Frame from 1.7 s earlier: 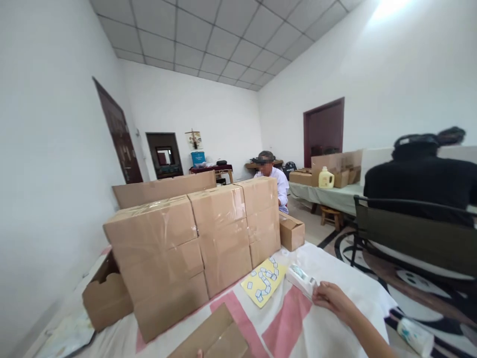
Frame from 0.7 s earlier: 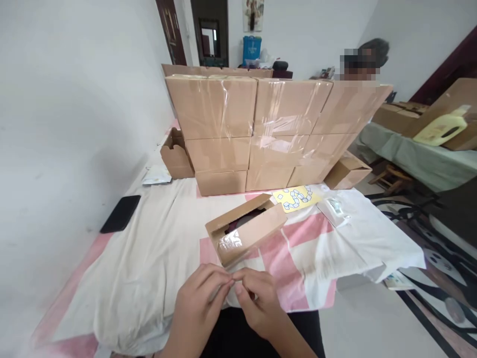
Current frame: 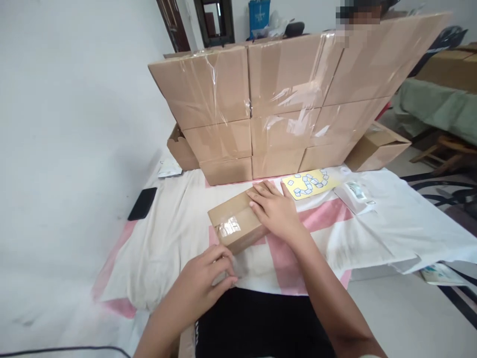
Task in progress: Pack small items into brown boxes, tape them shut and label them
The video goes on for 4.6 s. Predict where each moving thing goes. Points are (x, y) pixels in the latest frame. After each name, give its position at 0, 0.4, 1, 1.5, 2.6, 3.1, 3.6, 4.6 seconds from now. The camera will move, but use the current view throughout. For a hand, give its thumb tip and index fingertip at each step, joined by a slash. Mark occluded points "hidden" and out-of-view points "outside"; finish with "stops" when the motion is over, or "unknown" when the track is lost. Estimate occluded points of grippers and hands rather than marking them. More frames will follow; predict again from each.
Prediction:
strip of clear tape: (236, 266) (227, 232) (230, 220) (230, 217) (219, 210) (219, 210) (219, 210) hidden
left hand: (232, 275)/(230, 280) (227, 238)/(221, 238) (231, 220)/(221, 224) (232, 217)/(222, 219) (222, 201)/(219, 190) (361, 344)/(362, 348) (357, 344)/(363, 353) (351, 347)/outside
right hand: (254, 202)/(248, 193) (254, 204)/(249, 194) (256, 203)/(251, 193) (256, 203)/(251, 193) (302, 193)/(296, 187) (299, 179)/(291, 174) (300, 175)/(296, 176) (285, 198)/(291, 203)

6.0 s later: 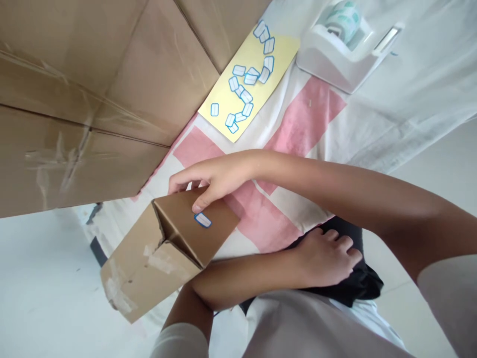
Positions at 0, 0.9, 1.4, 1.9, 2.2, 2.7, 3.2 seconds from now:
small brown cardboard box: (165, 249) (165, 254) (165, 248) (168, 268) (168, 266) (168, 263) (225, 295)
small blue-edged white label: (203, 220) (202, 225) (207, 224) (208, 251) (209, 249) (207, 248) hidden
left hand: (351, 265)/(347, 255) (350, 262)/(346, 255) (231, 275)/(218, 285) (214, 258)/(172, 295) (210, 259)/(174, 293) (209, 259)/(178, 288) (285, 281)/(294, 326)
right hand: (200, 215)/(179, 207) (209, 230)/(187, 222) (211, 237)/(184, 222) (212, 258)/(186, 235) (218, 259)/(185, 238) (208, 251)/(189, 233) (300, 316)/(263, 277)

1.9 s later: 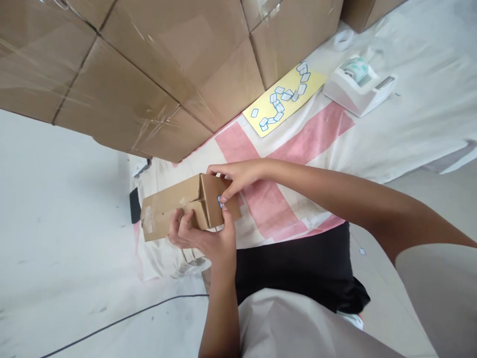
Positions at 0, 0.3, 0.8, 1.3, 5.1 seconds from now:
small brown cardboard box: (190, 207) (190, 206) (189, 205) (229, 219) outside
taped stack of cardboard boxes: (164, 65) (164, 65) (164, 65) (164, 65) outside
left hand: (224, 206)/(195, 209) (221, 207)/(196, 210) (221, 207)/(198, 210) (272, 238)/(270, 257) (138, 130)/(132, 125)
right hand: (224, 203)/(211, 184) (228, 205)/(210, 186) (222, 201)/(213, 186) (276, 246)/(259, 208) outside

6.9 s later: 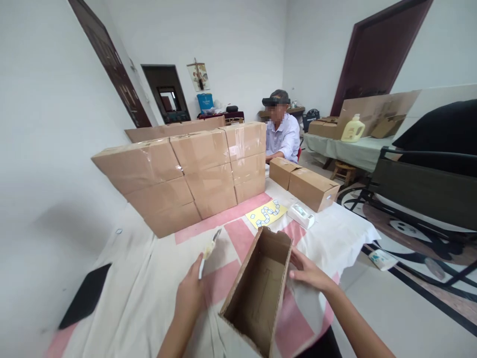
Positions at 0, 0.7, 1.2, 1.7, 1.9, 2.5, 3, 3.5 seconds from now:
small brown cardboard box: (257, 290) (233, 313) (237, 331) (239, 328) (246, 340) outside (256, 345) (247, 320)
white flat pouch: (209, 251) (220, 290) outside outside outside outside outside hidden
left hand: (201, 273)/(202, 256) (213, 323)/(207, 279) outside/(199, 356) outside/(214, 347) outside outside outside/(191, 321) (201, 310)/(179, 284)
right hand: (291, 273)/(278, 245) (262, 295)/(256, 273) (282, 318)/(272, 275) (269, 317)/(273, 281) (272, 334)/(280, 287) (272, 298)/(260, 290) (276, 278)/(265, 244) (278, 249)/(265, 251)

